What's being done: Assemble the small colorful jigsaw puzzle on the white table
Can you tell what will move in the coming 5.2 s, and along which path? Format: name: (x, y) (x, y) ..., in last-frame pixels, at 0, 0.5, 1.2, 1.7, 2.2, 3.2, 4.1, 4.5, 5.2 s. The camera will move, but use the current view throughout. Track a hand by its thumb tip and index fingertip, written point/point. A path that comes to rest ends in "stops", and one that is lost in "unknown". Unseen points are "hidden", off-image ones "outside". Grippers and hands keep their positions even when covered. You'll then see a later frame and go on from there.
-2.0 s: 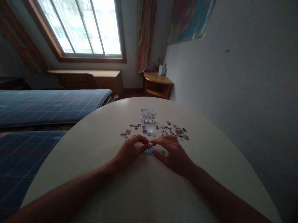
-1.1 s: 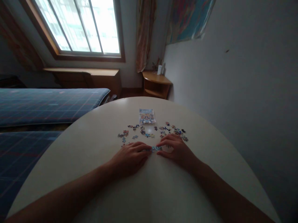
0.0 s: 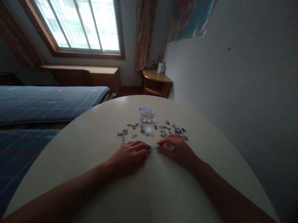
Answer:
blue puzzle piece: (123, 139) (123, 139) (123, 139) (123, 139) (123, 139) (123, 139) (124, 139) (126, 138) (131, 137)
left hand: (146, 156)/(151, 155) (145, 156)/(152, 154) (145, 156)/(151, 155) (145, 156)/(151, 154) (146, 157)/(151, 155) (123, 139)/(124, 135) (124, 139)/(126, 137) (128, 138)/(130, 137) (130, 136)/(130, 138)
right hand: (160, 147)/(157, 145) (156, 148)/(153, 150) (156, 154)/(156, 151) (157, 153)/(155, 150) (162, 152)/(156, 153) (162, 148)/(158, 148) stops

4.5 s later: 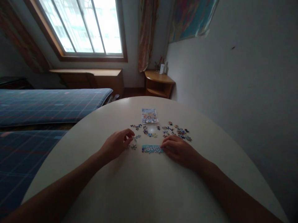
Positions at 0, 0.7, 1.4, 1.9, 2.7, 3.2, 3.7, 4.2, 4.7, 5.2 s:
blue puzzle piece: (130, 138) (135, 137) (152, 153) (152, 152) (152, 152) (153, 154) (152, 156) stops
left hand: (131, 139)/(133, 138) (133, 136)/(134, 138) (148, 153)/(149, 154) (151, 156)/(152, 151) (144, 150)/(148, 147) (146, 155)/(151, 155) (147, 154)/(151, 155) (137, 139)/(139, 135) (136, 139)/(141, 135) (137, 140)/(139, 140)
right hand: (165, 149)/(162, 149) (165, 149)/(161, 149) (154, 156)/(153, 153) (157, 153)/(155, 152) (158, 154)/(156, 155) (158, 154)/(155, 154) (157, 158)/(153, 158) (159, 155)/(155, 153) stops

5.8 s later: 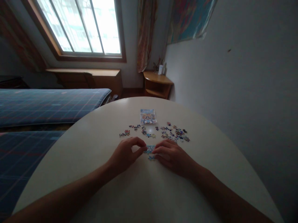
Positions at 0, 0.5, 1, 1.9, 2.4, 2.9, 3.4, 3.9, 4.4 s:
pale blue puzzle piece: (146, 148) (153, 154) (157, 157) (158, 158) stops
left hand: (145, 147)/(145, 148) (149, 154)/(148, 155) (151, 165)/(152, 165) (149, 165)/(148, 167) (138, 146)/(139, 147) (127, 146)/(128, 143) (123, 141)/(125, 143) (147, 161)/(149, 158) (147, 160)/(148, 159)
right hand: (157, 157)/(153, 155) (155, 155)/(155, 155) (161, 156)/(162, 157) (161, 157)/(160, 156) (164, 149)/(163, 149) (176, 136)/(172, 133) (171, 143)/(170, 141) (169, 146)/(170, 143) (170, 150)/(169, 148)

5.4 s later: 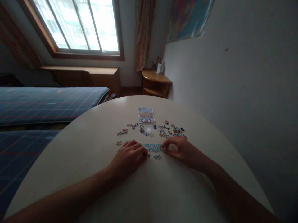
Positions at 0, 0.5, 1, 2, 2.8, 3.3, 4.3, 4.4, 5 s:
blue puzzle piece: (163, 148) (153, 150) (151, 153) stops
right hand: (165, 150)/(163, 150) (154, 152)/(153, 151) (154, 156)/(152, 155) (154, 154)/(151, 150) (153, 154)/(151, 150) (152, 154)/(150, 150) (154, 154)/(151, 154) stops

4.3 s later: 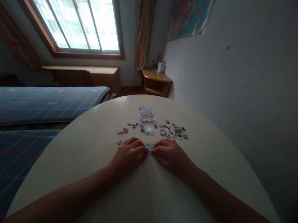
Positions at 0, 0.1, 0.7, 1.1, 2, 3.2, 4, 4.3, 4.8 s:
left hand: (146, 152)/(147, 153) (145, 152)/(147, 154) (145, 153)/(147, 154) (142, 152)/(145, 149) (144, 149)/(145, 145) (145, 152)/(145, 146) (150, 160)/(158, 154) (149, 162)/(157, 157) (147, 160)/(157, 157)
right hand: (154, 154)/(151, 154) (155, 154)/(151, 153) (153, 154)/(152, 154) (153, 154)/(151, 154) (160, 158)/(160, 154) (160, 157)/(160, 156) (158, 155)/(158, 154) (161, 154)/(159, 155) (161, 155)/(159, 157)

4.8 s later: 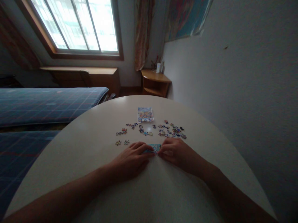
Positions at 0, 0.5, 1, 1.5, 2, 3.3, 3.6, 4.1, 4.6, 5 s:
multicolored puzzle piece: (126, 142) (126, 142) (126, 142) (126, 142) (126, 142) (126, 142) (126, 142) (130, 142) (135, 141) (142, 147)
yellowish puzzle piece: (150, 134) (150, 134) (150, 134) (150, 134) (153, 133) (156, 132) stops
dark puzzle piece: (141, 131) (141, 131) (141, 131) (141, 131) (139, 131) (133, 132) stops
left hand: (146, 160)/(157, 157) (145, 159)/(157, 153) (140, 146)/(144, 141) (136, 144)/(142, 135) (138, 145)/(142, 135) (123, 143)/(129, 139) (124, 142)/(130, 140) (129, 145)/(131, 144) (134, 143)/(137, 140) (144, 148)/(142, 149)
right hand: (160, 155)/(158, 157) (160, 151)/(158, 152) (161, 144)/(159, 143) (159, 135)/(157, 134) (156, 136)/(151, 134) (165, 130)/(160, 128) (166, 130)/(161, 126) (167, 130)/(162, 125) (158, 135)/(154, 131) (147, 149)/(143, 143)

